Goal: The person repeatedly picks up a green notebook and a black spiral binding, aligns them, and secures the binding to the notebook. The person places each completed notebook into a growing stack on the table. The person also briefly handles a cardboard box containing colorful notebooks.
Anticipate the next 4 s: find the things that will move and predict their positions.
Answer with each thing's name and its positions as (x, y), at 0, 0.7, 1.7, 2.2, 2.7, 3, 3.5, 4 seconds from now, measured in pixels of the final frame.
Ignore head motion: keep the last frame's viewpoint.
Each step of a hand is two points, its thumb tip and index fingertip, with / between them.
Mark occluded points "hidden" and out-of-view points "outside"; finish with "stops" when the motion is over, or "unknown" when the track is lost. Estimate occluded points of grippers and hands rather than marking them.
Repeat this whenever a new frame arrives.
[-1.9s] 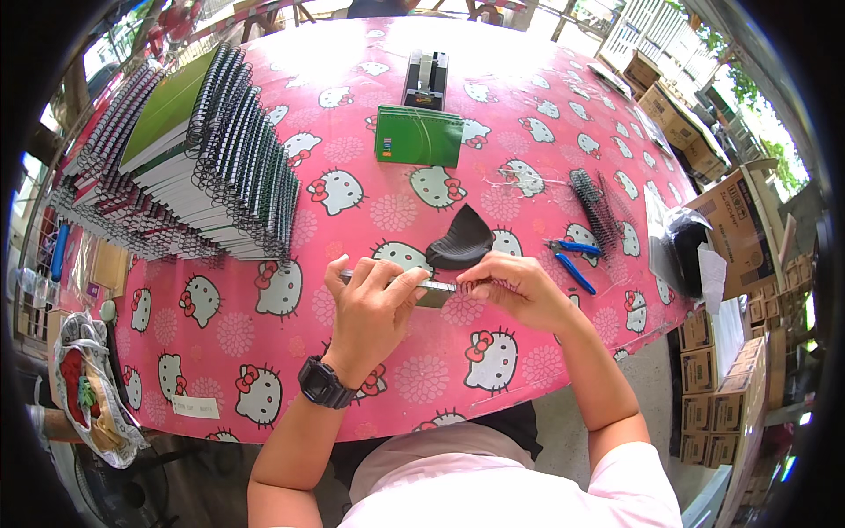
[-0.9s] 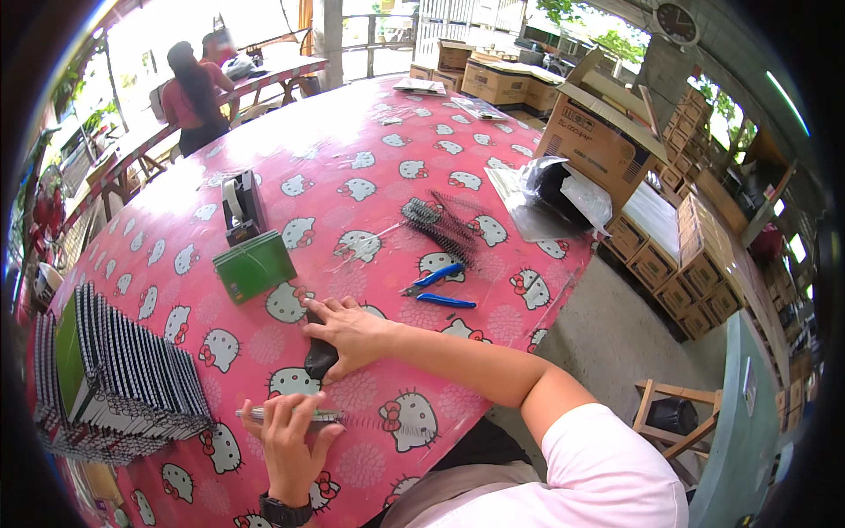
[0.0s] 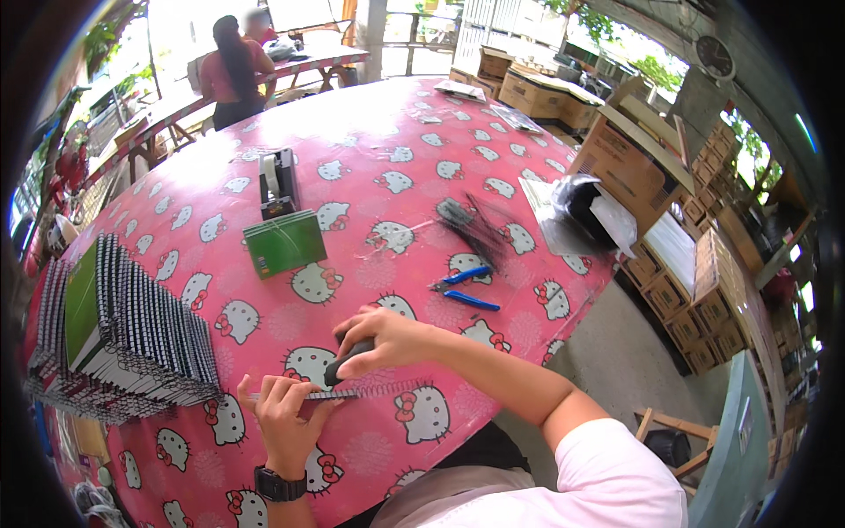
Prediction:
green notebook: (304, 399) (327, 389) (337, 378) (329, 390) (328, 399) (331, 403) (323, 417) (25, 291)
curved black rubber piece: (349, 360) (345, 348) (331, 337) (341, 336) stops
black spiral coil: (370, 391) (356, 383) (344, 358) (326, 363) (332, 365) (328, 367) (316, 386) hidden
left hand: (332, 400)/(315, 395) (304, 383)/(284, 357) (294, 372)/(294, 355) (299, 372)/(291, 358) (301, 371)/(294, 360) (298, 376)/(292, 365) (291, 385)/(277, 374) unknown
right hand: (351, 384)/(341, 373) (347, 364)/(338, 353) (326, 357)/(322, 333) (313, 372)/(303, 350) (312, 378)/(308, 353) (305, 381)/(308, 358) (289, 397)/(292, 373) (191, 197)/(193, 186)

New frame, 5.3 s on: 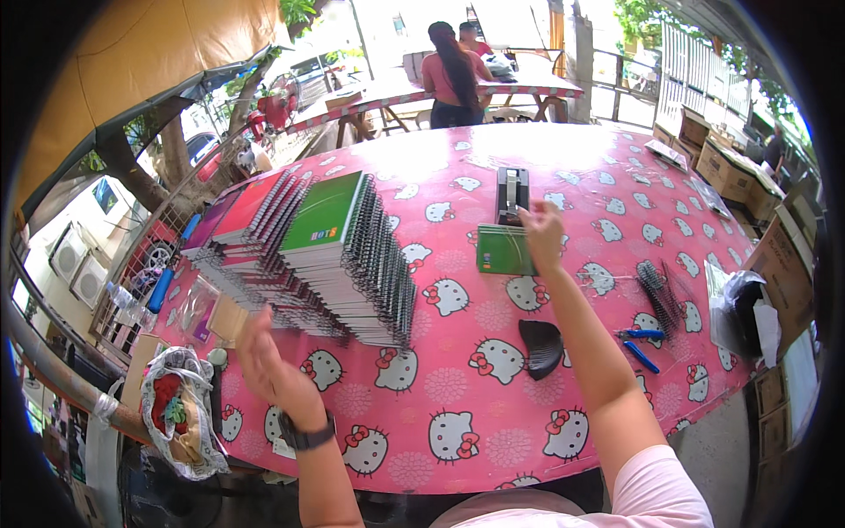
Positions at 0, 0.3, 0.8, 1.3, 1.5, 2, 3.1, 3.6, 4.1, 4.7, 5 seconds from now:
green notebook: (507, 252) (526, 253) (477, 367) (472, 353) (475, 357) (479, 362) (481, 362) (477, 359) (477, 359) (472, 363) (463, 364)
black spiral coil: hidden hidden hidden hidden (647, 289) (550, 354) (543, 353) (541, 351) (535, 351) (532, 361) (533, 362)
left hand: (263, 333)/(262, 312) (404, 361)/(399, 349) (479, 366)/(498, 345) (478, 350)/(498, 333) (479, 356)/(499, 339) (487, 365)/(504, 350) (491, 358)/(497, 352) (490, 355)/(491, 348) (496, 354)/(490, 347) (505, 362)/(503, 354) (512, 371)/(504, 357)
right hand: (512, 212)/(523, 208) (545, 252)/(556, 252) (592, 313)/(594, 305) (670, 273)/(673, 264) (645, 284)/(639, 270) (542, 357)/(536, 343) (539, 355)/(530, 346) (535, 357)/(524, 347) (532, 355)/(524, 345) (519, 365)/(529, 356) (523, 359)/(522, 336)

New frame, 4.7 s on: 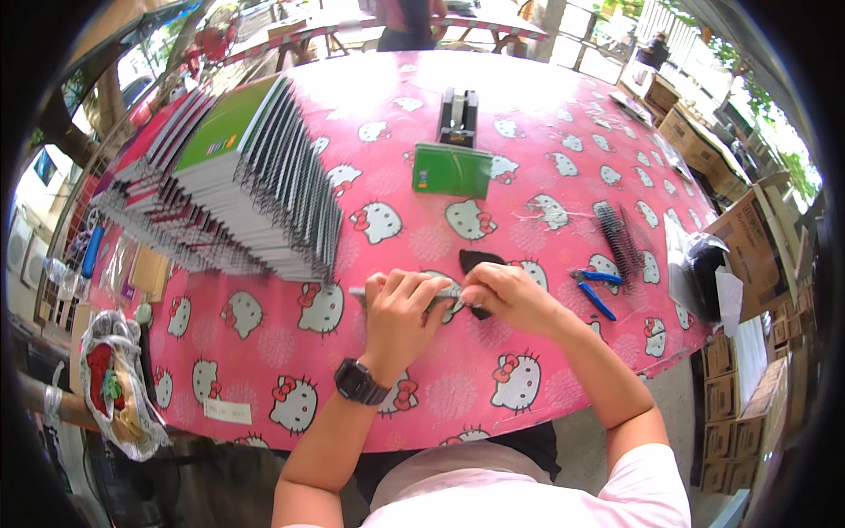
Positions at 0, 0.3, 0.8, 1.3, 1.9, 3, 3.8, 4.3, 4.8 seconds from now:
green notebook: (407, 298) (400, 299) (401, 300) (407, 304) (401, 304) (422, 307) (408, 278) (430, 268) (431, 261)
curved black rubber piece: (479, 275) (479, 275) (470, 287) (458, 286) (453, 295) (438, 266) (468, 254) stops
black spiral coil: (478, 298) (479, 300) (484, 318) (487, 326) (468, 314) (426, 292) (421, 249) (441, 226) (449, 222)
left hand: (446, 299)/(443, 289) (454, 310)/(445, 293) (447, 318)/(438, 307) (433, 316)/(419, 304) (428, 315)/(416, 255) (379, 285)/(382, 264) (392, 244)/(374, 232) (404, 218)/(397, 207) (413, 213)/(406, 206)
right hand: (462, 302)/(474, 292) (467, 295)/(465, 269) (474, 321)/(465, 270) (459, 291)/(459, 275) (462, 286)/(447, 286) (435, 280)/(444, 253) (402, 250)/(408, 224) (432, 222)/(435, 195) (448, 220)/(450, 190)

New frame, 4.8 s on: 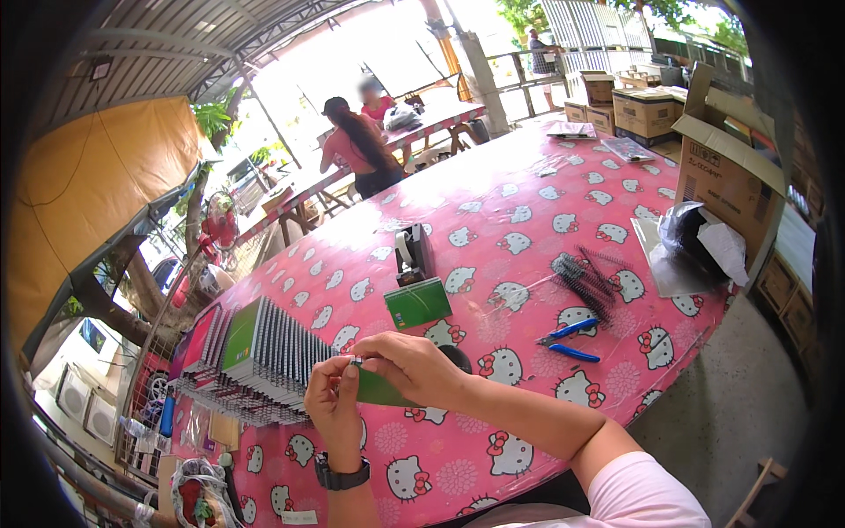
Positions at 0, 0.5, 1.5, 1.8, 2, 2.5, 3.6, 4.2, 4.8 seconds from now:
green notebook: (379, 389) (375, 390) (377, 391) (258, 349) (236, 329) (243, 327) (240, 333) stops
green notebook: (417, 304) (417, 304) (417, 304) (417, 304) (417, 304) (417, 304) (427, 306) (398, 358) (398, 386)
curved black rubber piece: (454, 359) (454, 359) (454, 359) (454, 359) (454, 359) (477, 352) (473, 346) stops
black spiral coil: (374, 364) (373, 366) (420, 408) (307, 390) hidden hidden hidden hidden hidden
left hand: (352, 366)/(349, 363) (354, 370)/(350, 366) (373, 386)/(358, 368) (232, 344)/(228, 331) (226, 309)/(206, 309) (272, 320)/(242, 303) (436, 288)/(434, 281) (406, 346)/(405, 335) (417, 376)/(420, 357)
right hand: (368, 365)/(360, 349) (361, 370)/(359, 352) (380, 345)/(383, 344) (396, 310)/(400, 285) (421, 320)/(427, 292) (468, 362)/(459, 335) (577, 242)/(581, 244) (565, 279)/(572, 273) (572, 271)/(579, 266)

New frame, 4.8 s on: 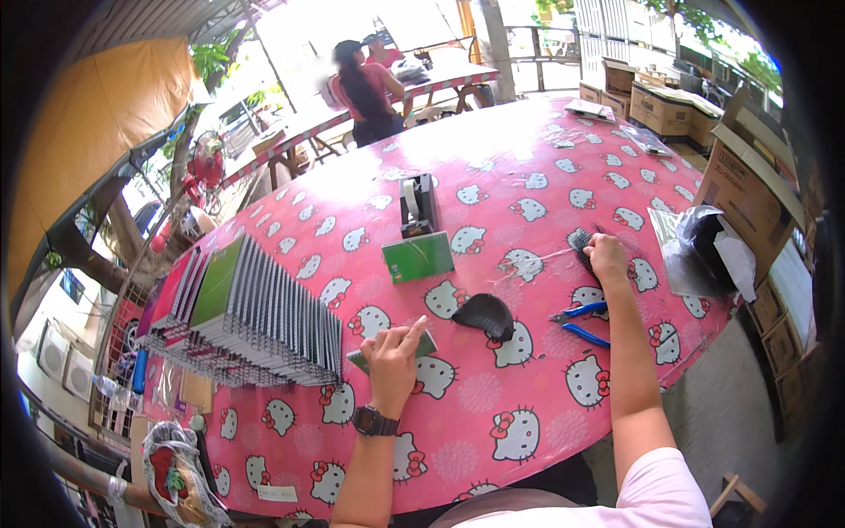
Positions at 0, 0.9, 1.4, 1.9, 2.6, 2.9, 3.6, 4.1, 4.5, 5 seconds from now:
green notebook: (393, 351) (410, 350) (405, 360) (409, 354) (421, 365) (429, 362) (424, 357) (423, 361) (432, 350) (438, 352)
curved black rubber piece: (485, 315) (485, 315) (485, 315) (477, 324) (479, 310) (465, 332) (457, 339) (462, 342) (470, 334) (469, 331)
black spiral coil: (597, 251) (478, 329) (464, 349) (483, 351) (485, 360) (487, 358) (471, 355) (481, 369) (484, 359) (489, 355)
left hand: (416, 342)/(422, 321) (435, 344)/(433, 339) (446, 352)/(440, 341) (455, 350)/(452, 344) (439, 352)/(430, 339) (443, 358)/(432, 348) (445, 357)/(430, 325) (442, 352)/(425, 316) (437, 348)/(407, 306) (427, 343)/(421, 335)
right hand: (586, 249)/(593, 246) (467, 337)/(461, 327) (455, 350)/(446, 339) (484, 343)/(463, 301) (478, 326)/(469, 305) (471, 340)/(459, 340) (460, 329)/(459, 332) (466, 345)/(450, 339) (475, 326)/(452, 332) (469, 329)/(464, 326)

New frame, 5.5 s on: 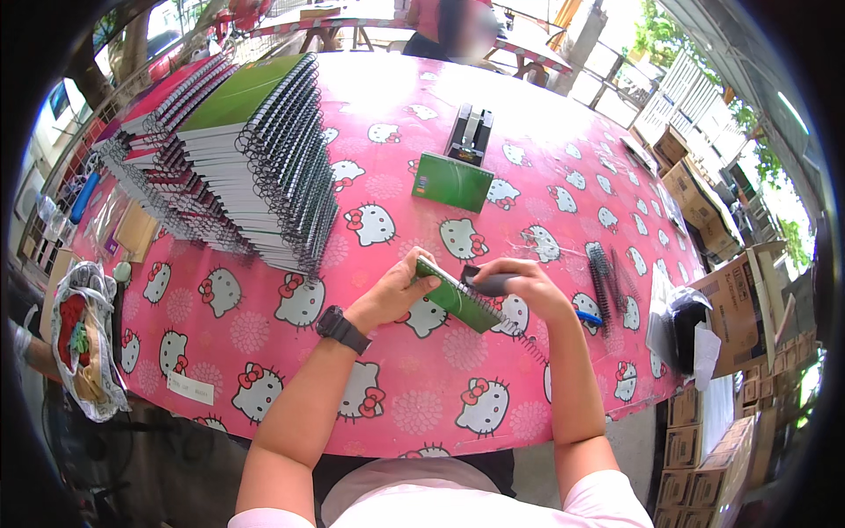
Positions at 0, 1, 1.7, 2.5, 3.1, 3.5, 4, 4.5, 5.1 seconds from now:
green notebook: (457, 298) (466, 307) (468, 304) (471, 314) (473, 316) (303, 80) (246, 80) (242, 86) (242, 86)
green notebook: (453, 183) (453, 183) (453, 183) (453, 183) (453, 183) (453, 183) (453, 183) (453, 183) (429, 258)
curved black rubber piece: (490, 282) (494, 267) (500, 272) (555, 293) stops
black spiral coil: (496, 314) (484, 304) (480, 288) (476, 285) (463, 281) (282, 25) (281, 90) stops
left hand: (438, 281)/(432, 271) (442, 283)/(441, 275) (444, 275)/(446, 270) (452, 271)/(446, 264) (464, 282)/(448, 263) (205, 73)/(187, 71) (247, 116)/(238, 92) (447, 170)/(450, 146) (395, 254)/(391, 242)
right hand: (501, 283)/(482, 278) (526, 255)/(487, 267) (488, 272)/(498, 250) (466, 288)/(474, 265) (477, 285)/(477, 279) (555, 238)/(551, 225) (500, 253)/(502, 247) (492, 258)/(494, 254) (486, 253)/(488, 237)

